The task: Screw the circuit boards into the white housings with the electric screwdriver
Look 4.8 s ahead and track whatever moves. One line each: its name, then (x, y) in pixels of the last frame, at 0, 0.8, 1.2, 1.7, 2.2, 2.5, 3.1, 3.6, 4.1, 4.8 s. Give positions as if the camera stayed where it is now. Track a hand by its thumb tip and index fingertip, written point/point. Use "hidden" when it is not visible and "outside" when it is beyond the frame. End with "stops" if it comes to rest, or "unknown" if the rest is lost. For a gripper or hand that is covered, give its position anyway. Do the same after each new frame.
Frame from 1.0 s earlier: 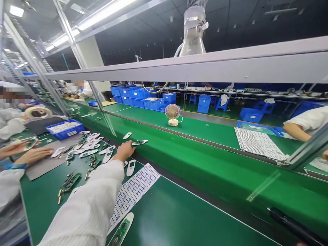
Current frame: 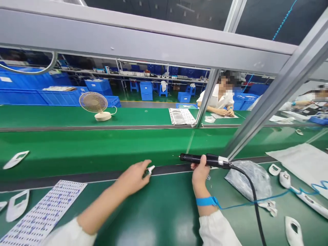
black electric screwdriver: (205, 160) (211, 154) (190, 154) (189, 155) (187, 155) (187, 155) (222, 150) (227, 152) stops
white housing with circuit board: (150, 169) (173, 189) (173, 187) (173, 188) (174, 187) (174, 187) (175, 184) (167, 136) (170, 134) (179, 137)
left hand: (147, 174)/(151, 162) (172, 195)/(170, 179) (176, 192)/(173, 184) (176, 189)/(174, 186) (176, 189)/(174, 188) (176, 189)/(174, 188) (175, 188)/(174, 187) (167, 137)/(163, 137) (169, 135)/(163, 131) (172, 166)/(170, 168)
right hand: (204, 155)/(197, 161) (201, 152)/(205, 149) (178, 157)/(181, 154) (177, 158)/(181, 155) (174, 160)/(178, 160) (175, 161)/(179, 161) (210, 148)/(214, 148) (217, 146)/(220, 148) (217, 146)/(219, 148) (217, 148)/(221, 153)

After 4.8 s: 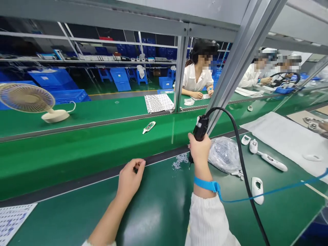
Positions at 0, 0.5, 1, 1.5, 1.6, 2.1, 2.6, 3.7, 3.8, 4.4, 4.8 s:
black electric screwdriver: (198, 135) (204, 134) (207, 133) (209, 132) (208, 133) (202, 134) (187, 136) stops
white housing with circuit board: (149, 127) (156, 125) (164, 123) (171, 122) (173, 122) (177, 123) (177, 123) (177, 123) (177, 123) hidden hidden
white housing with circuit board: hidden hidden hidden hidden hidden hidden (57, 169) (57, 169) (57, 169) (73, 165) (126, 173)
left hand: (144, 160)/(143, 162) (151, 131)/(150, 130) (157, 129)/(157, 129) (166, 125)/(164, 125) (168, 126)/(167, 125) (170, 167)/(172, 166) (173, 169)/(172, 165) (173, 171)/(172, 170) (167, 168)/(165, 164) (82, 155)/(77, 160) (126, 163)/(124, 157)
right hand: (188, 133)/(193, 137) (194, 130)/(197, 133) (198, 129)/(201, 131) (200, 129)/(202, 133) (199, 130)/(202, 134) (192, 133)/(196, 135) (175, 135)/(179, 135) (175, 137)/(179, 135) (176, 137)/(180, 136) (177, 138)/(181, 136) (174, 137)/(179, 136)

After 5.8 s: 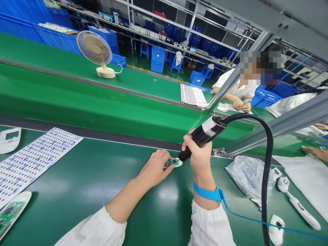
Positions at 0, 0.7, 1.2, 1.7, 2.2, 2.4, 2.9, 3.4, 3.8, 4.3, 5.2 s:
black electric screwdriver: (202, 136) (202, 136) (199, 136) (200, 138) (221, 137) (228, 139) (223, 139) (224, 142) (218, 143) (216, 142) (213, 148)
white housing with circuit board: (173, 163) (172, 162) (172, 163) (170, 164) (177, 163) (186, 143) (182, 113) (208, 119) stops
left hand: (172, 164)/(171, 162) (173, 164)/(171, 163) (174, 164)/(172, 164) (174, 164)/(172, 164) (174, 164)/(173, 164) (175, 146)/(173, 145) (176, 114)/(172, 114) (181, 158)/(181, 154) (182, 166)/(184, 161) (183, 166)/(182, 168) (188, 182)/(182, 186)
right hand: (185, 135)/(189, 134) (185, 135)/(189, 135) (182, 137)/(187, 135) (181, 139)/(186, 139) (203, 134)/(209, 130) (215, 135)/(218, 134) (211, 134)/(212, 134) (217, 135)/(217, 135) (210, 137)/(212, 136) (209, 137)/(209, 136) (209, 140)/(209, 141)

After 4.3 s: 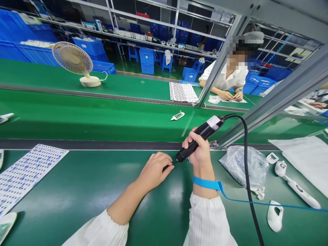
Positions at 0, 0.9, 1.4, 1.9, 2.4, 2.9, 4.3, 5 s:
black electric screwdriver: (200, 137) (199, 143) (200, 144) (199, 145) (204, 141) (207, 139) (183, 134) (181, 134)
white housing with circuit board: (5, 118) (5, 118) (5, 118) (5, 118) (36, 128) (64, 119) (156, 161) (156, 162)
left hand: (174, 166)/(172, 168) (176, 181)/(171, 187) (172, 177)/(174, 177) (157, 163)/(160, 163) (38, 121)/(29, 125) (76, 119)/(69, 122) (161, 163)/(162, 161) (161, 164)/(162, 162)
right hand: (192, 133)/(193, 132) (193, 136)/(195, 137) (194, 138)/(195, 140) (195, 138)/(197, 140) (197, 134)/(199, 136) (199, 133)/(201, 135) (164, 135)/(170, 133) (163, 135)/(169, 136)

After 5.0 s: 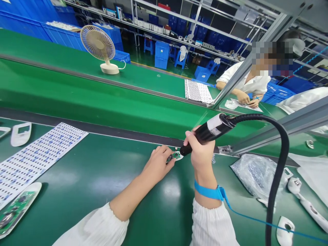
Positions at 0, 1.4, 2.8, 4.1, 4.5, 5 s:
black electric screwdriver: (207, 133) (250, 143) (250, 145) (255, 160) (254, 159) (209, 138)
white housing with circuit board: (175, 156) (189, 117) (205, 112) (218, 115) (220, 115) (162, 140)
left hand: (174, 159)/(174, 157) (183, 120)/(181, 116) (193, 114)/(192, 114) (211, 120)/(208, 112) (214, 116)/(210, 113) (153, 147)/(153, 141)
right hand: (187, 131)/(192, 133) (241, 130)/(243, 135) (250, 131)/(244, 136) (276, 159)/(258, 154) (277, 159)/(258, 155) (221, 136)/(202, 133)

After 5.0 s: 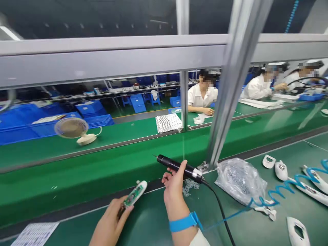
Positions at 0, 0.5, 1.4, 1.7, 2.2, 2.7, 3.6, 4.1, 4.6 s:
black electric screwdriver: (179, 168) (163, 183) (163, 188) stops
white housing with circuit board: (134, 195) (132, 224) (132, 224) (135, 223) (128, 212) (123, 218) (117, 221) stops
small white tip cap: hidden (108, 244) (111, 229) (108, 224) (110, 221) (109, 222) (105, 222) (105, 222) (107, 221)
left hand: (130, 206)/(130, 198) (117, 242)/(114, 228) (112, 229)/(115, 226) (108, 225)/(116, 217) (108, 223)/(114, 216) (108, 224)/(115, 216) (105, 223)/(109, 216) stops
right hand: (186, 162)/(172, 166) (160, 176)/(156, 181) (127, 193)/(131, 193) (133, 237)/(130, 221) (122, 221)/(124, 209) (117, 227)/(117, 213) (111, 229)/(110, 217) stops

